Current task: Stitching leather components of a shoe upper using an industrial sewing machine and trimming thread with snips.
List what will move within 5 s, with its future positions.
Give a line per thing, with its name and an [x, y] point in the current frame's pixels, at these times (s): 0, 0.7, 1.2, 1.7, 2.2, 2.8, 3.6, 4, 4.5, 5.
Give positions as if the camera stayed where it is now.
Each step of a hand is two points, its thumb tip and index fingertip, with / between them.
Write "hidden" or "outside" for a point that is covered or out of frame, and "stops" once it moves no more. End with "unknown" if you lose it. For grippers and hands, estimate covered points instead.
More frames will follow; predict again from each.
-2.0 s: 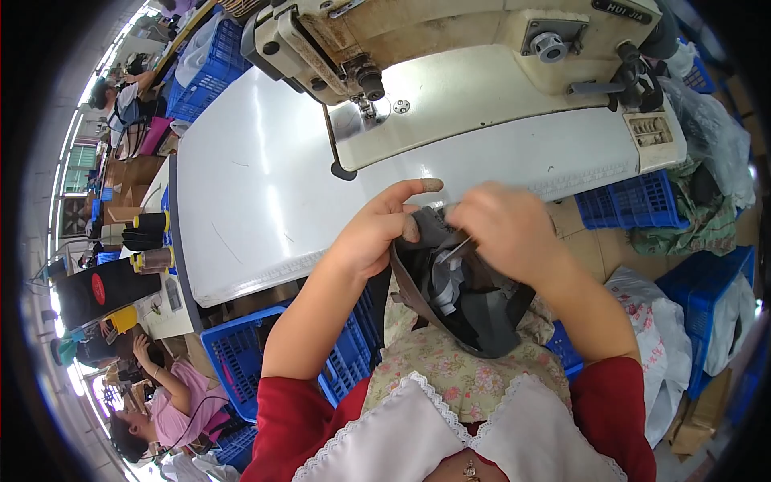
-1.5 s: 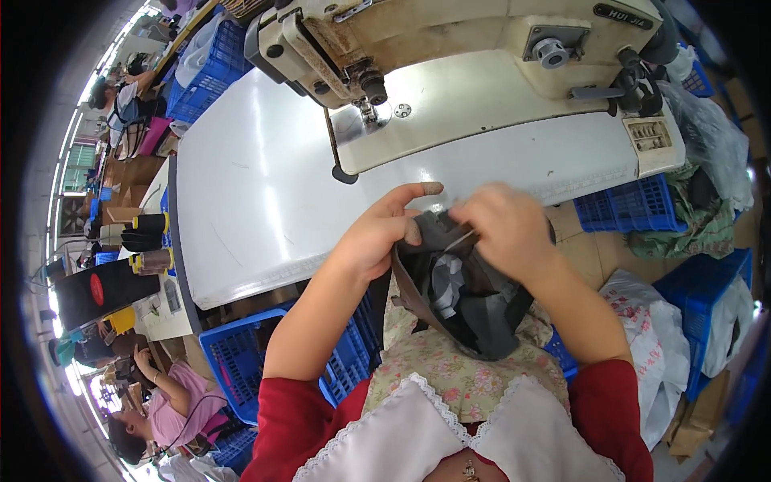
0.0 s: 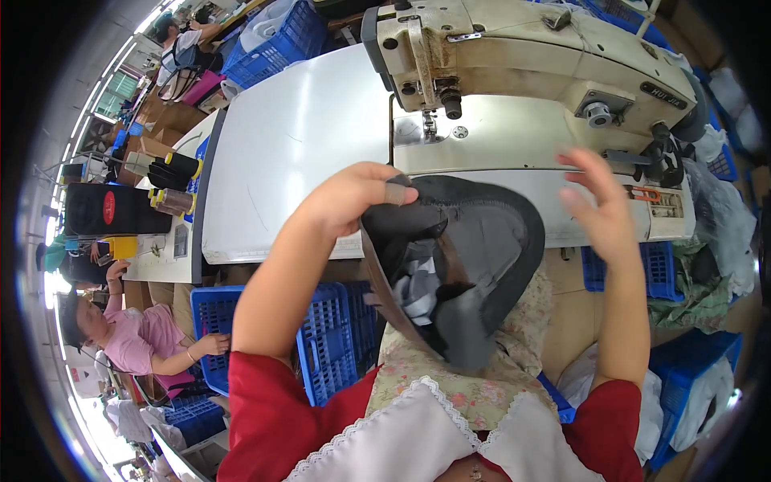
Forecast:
brown leather shoe upper with grey lining: [448, 265] [432, 265] [394, 251] [391, 214] [393, 214] [396, 218] [399, 220] [394, 216] [384, 212] [386, 220]
left hand: [411, 197]/[413, 199] [436, 218]/[420, 168] [394, 212]/[378, 144] [401, 180]/[385, 129] [415, 178]/[389, 145] [418, 168]/[391, 147] [418, 166]/[392, 146] [417, 165]/[391, 146] [417, 159]/[397, 153] [418, 170]/[401, 155]
right hand: [562, 197]/[564, 152] [466, 211]/[473, 212] [426, 196]/[435, 197] [434, 180]/[448, 160] [451, 181]/[444, 162] [456, 196]/[449, 169] [469, 173]/[474, 149] [432, 210]/[438, 179] [431, 215]/[440, 184] [432, 217]/[440, 187]

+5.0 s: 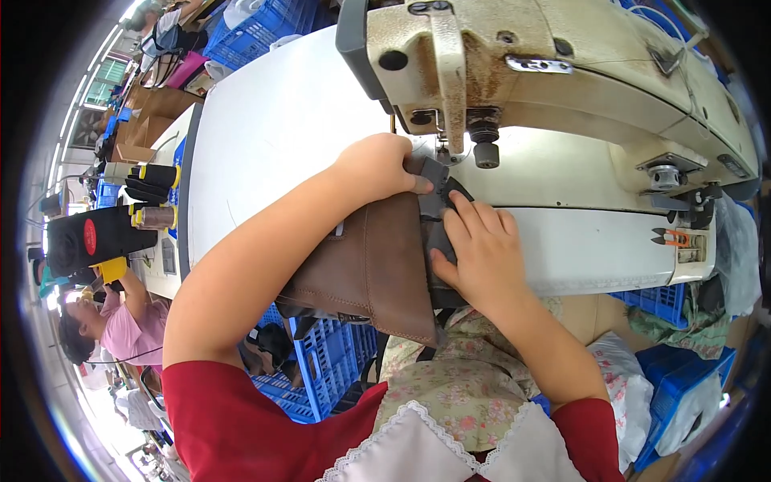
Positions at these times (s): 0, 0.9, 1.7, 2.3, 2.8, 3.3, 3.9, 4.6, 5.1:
brown leather shoe upper with grey lining: [385, 255] [389, 258] [388, 259] [389, 260] [395, 249] [399, 249] [394, 245] [409, 244] [415, 243]
left hand: [425, 191]/[403, 167] [428, 189]/[402, 171] [426, 187]/[401, 169] [428, 185]/[400, 171] [429, 171]/[394, 163] [429, 163]/[398, 157] [431, 159]/[412, 145] [432, 150]/[407, 142] [434, 147]/[411, 135]
right hand: [440, 254]/[451, 220] [444, 249]/[457, 200] [432, 235]/[448, 208] [435, 234]/[453, 210] [444, 212]/[457, 189] [448, 209]/[457, 187] [452, 209]/[458, 189] [460, 191]/[460, 171] [464, 187]/[459, 167]

